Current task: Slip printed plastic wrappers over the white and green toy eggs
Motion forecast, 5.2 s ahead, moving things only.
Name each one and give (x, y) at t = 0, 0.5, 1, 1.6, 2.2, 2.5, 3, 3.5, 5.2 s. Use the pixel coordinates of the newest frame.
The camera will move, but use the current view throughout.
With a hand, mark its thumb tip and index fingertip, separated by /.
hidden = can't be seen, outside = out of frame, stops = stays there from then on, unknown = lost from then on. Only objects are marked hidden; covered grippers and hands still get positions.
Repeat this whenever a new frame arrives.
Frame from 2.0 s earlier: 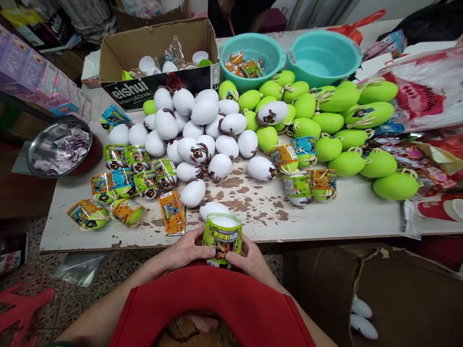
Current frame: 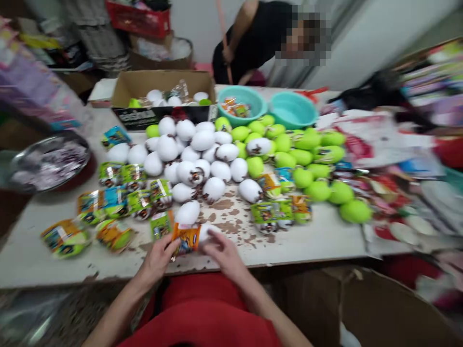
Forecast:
orange printed wrapper: (186, 238) (263, 250) (333, 241) (340, 226) (430, 257) (408, 247) (430, 257) (418, 272) (402, 272)
green toy egg with cream claw: (355, 211) (355, 211) (355, 211) (357, 211) (331, 269) (325, 263) (323, 264) (326, 281) (313, 264)
left hand: (179, 237)/(181, 238) (254, 229)/(246, 241) (331, 232)/(323, 235) (323, 223)/(308, 219) (412, 255)/(395, 254) (393, 242)/(375, 242) (409, 240)/(380, 233) (415, 284)/(376, 262) (402, 290)/(352, 255)
right hand: (213, 245)/(213, 234) (264, 237)/(261, 245) (318, 236)/(313, 236) (382, 208)/(403, 218) (444, 282)/(389, 257) (409, 272)/(369, 251) (419, 279)/(373, 254) (424, 288)/(376, 264) (418, 296)/(367, 265)

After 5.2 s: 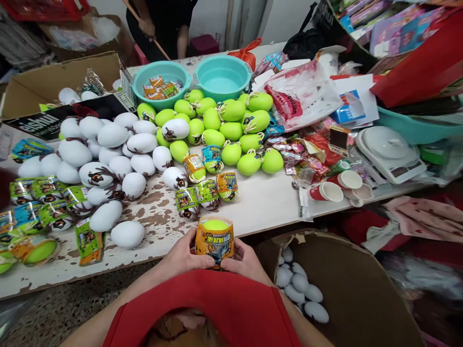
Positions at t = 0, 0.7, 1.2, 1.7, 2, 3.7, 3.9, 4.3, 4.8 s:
green toy egg with cream claw: (215, 241) (249, 210) (263, 198) stops
green printed wrapper: (88, 240) (88, 240) (89, 240) (68, 249) (79, 260) (77, 261) (64, 270) (45, 267) (56, 270)
white toy egg with brown claw: (127, 234) (127, 234) (127, 234) (127, 234) (127, 234) (99, 265) (90, 269) (75, 272) (70, 284)
left hand: (214, 262)/(210, 231) (89, 242)/(94, 244) (69, 240)/(70, 244) (37, 254)/(48, 258) (37, 263)/(44, 273) (29, 258)/(39, 263) (4, 272)/(21, 274) outside outside

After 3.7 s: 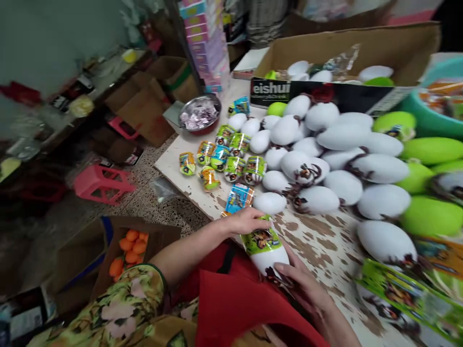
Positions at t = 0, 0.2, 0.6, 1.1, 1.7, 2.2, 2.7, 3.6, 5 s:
green printed wrapper: (260, 238) (250, 236) (245, 224) (251, 236) (260, 246) (271, 253) (327, 252) (351, 250) (351, 250)
white toy egg with brown claw: (268, 256) (259, 252) (256, 246) (254, 257) (260, 251) (270, 251) (320, 262) (341, 258) (341, 258)
blue printed wrapper: (239, 200) (239, 200) (239, 200) (239, 200) (239, 200) (239, 200) (239, 200) (234, 201) (344, 267)
left hand: (275, 227)/(267, 232) (261, 225)/(255, 229) (232, 232)/(243, 220) (237, 253)/(246, 241) (259, 255)/(268, 241) (273, 269)/(283, 247) (324, 258)/(320, 238) (230, 194)/(230, 197) (355, 258)/(336, 260)
right hand: (276, 260)/(271, 231) (261, 255)/(259, 227) (249, 253)/(251, 224) (249, 251)/(245, 236) (273, 266)/(269, 241) (286, 277)/(279, 245) (335, 262)/(323, 254) unknown

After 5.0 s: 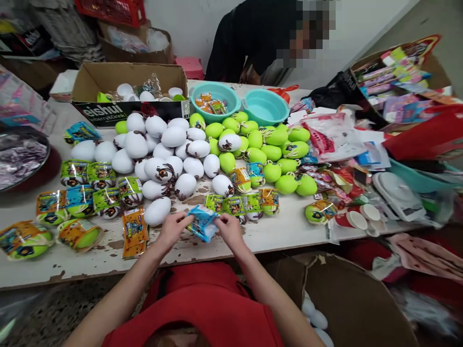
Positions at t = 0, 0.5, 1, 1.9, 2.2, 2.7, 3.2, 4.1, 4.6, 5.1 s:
blue printed wrapper: (202, 223) (229, 211) (228, 211) (236, 222) (239, 230) (241, 232) (244, 245) (289, 211) (295, 211) (302, 210)
green toy egg with cream claw: (305, 185) (306, 185) (311, 190) (254, 244) (248, 245) (246, 253) (246, 256) (285, 216) (289, 214) (295, 212)
orange printed wrapper: (135, 231) (135, 231) (135, 231) (135, 231) (135, 231) (135, 231) (135, 231) (135, 231) (135, 231) (125, 236)
left hand: (192, 217)/(189, 225) (245, 203)/(242, 200) (252, 205)/(246, 203) (280, 212)/(276, 216) (291, 218)/(285, 222) (289, 237)/(279, 229) (296, 260)/(278, 238) (234, 232)/(234, 240) (126, 227)/(122, 235) (106, 236)/(110, 243)
right hand: (212, 219)/(215, 226) (309, 193)/(314, 189) (327, 192)/(338, 183) (301, 240)/(278, 227) (295, 242)/(270, 223) (300, 239)/(275, 225) (299, 257)/(274, 242) (305, 215)/(300, 212) unknown

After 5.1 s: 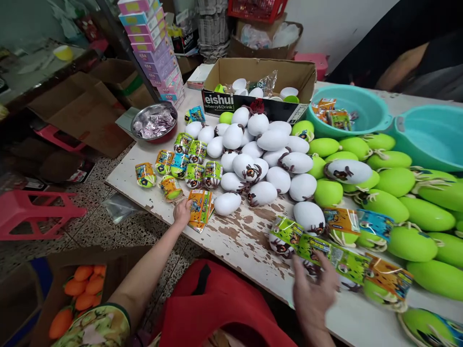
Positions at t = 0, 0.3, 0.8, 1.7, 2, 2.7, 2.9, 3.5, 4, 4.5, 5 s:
orange printed wrapper: (198, 207) (208, 222) (227, 227) (308, 266) (330, 271) (371, 309) (369, 309) (358, 309) (345, 326) (344, 336) outside
green toy egg with cream claw: (438, 280) (438, 280) (438, 280) (438, 280) (433, 281) (382, 342) (370, 335) outside (345, 340) (344, 331) (454, 331)
left hand: (190, 201)/(190, 207) (199, 210)/(198, 219) (227, 219)/(223, 224) (347, 270)/(338, 259) (383, 281)/(373, 271) outside outside outside outside outside outside
right hand: (280, 251)/(290, 242) (213, 222)/(211, 221) (243, 224)/(247, 230) outside outside outside/(444, 337) outside/(438, 340) unknown

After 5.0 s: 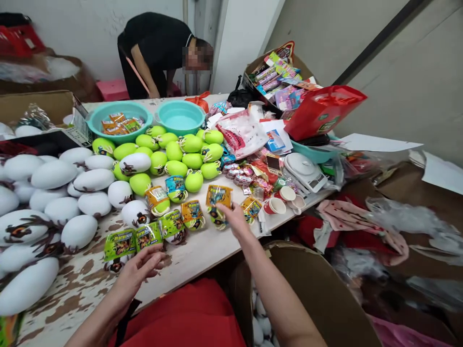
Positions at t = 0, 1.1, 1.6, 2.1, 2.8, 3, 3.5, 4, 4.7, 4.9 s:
orange printed wrapper: (218, 198) (229, 186) stops
green toy egg with cream claw: (219, 212) (232, 192) stops
green printed wrapper: (9, 330) (9, 330) (9, 330) (9, 330) (9, 330) (1, 320) outside outside outside outside
white toy egg with brown claw: (28, 285) (28, 285) (28, 285) (28, 285) (28, 285) (28, 285) (28, 285) (28, 285) (8, 293) outside
left hand: (162, 252)/(165, 246) (151, 262)/(155, 260) (112, 289)/(122, 282) (21, 338)/(42, 309) outside outside outside outside outside outside

